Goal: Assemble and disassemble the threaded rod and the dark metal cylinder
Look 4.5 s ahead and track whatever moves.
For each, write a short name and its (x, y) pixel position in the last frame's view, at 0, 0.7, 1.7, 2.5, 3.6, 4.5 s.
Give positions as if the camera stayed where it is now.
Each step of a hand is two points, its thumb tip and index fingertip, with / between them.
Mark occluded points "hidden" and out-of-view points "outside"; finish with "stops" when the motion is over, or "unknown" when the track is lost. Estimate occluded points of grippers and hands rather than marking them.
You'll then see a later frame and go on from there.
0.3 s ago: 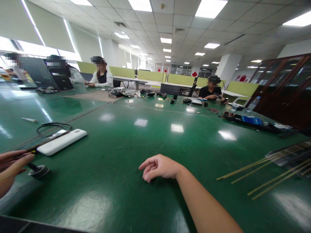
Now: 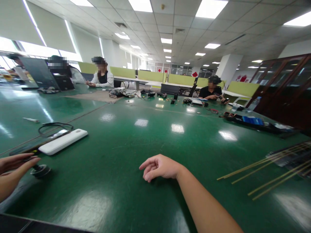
right hand: (147, 181)/(140, 170) (146, 155)/(147, 155) (154, 150)/(153, 141) (151, 150)/(151, 144) (150, 148)/(150, 146) (151, 149)/(151, 147)

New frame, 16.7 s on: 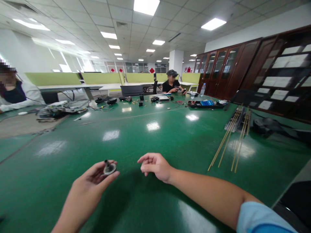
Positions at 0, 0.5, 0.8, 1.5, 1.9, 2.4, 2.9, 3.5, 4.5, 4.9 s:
right hand: (140, 172)/(138, 165) (143, 174)/(140, 158) (142, 174)/(138, 165) (140, 175)/(138, 171) stops

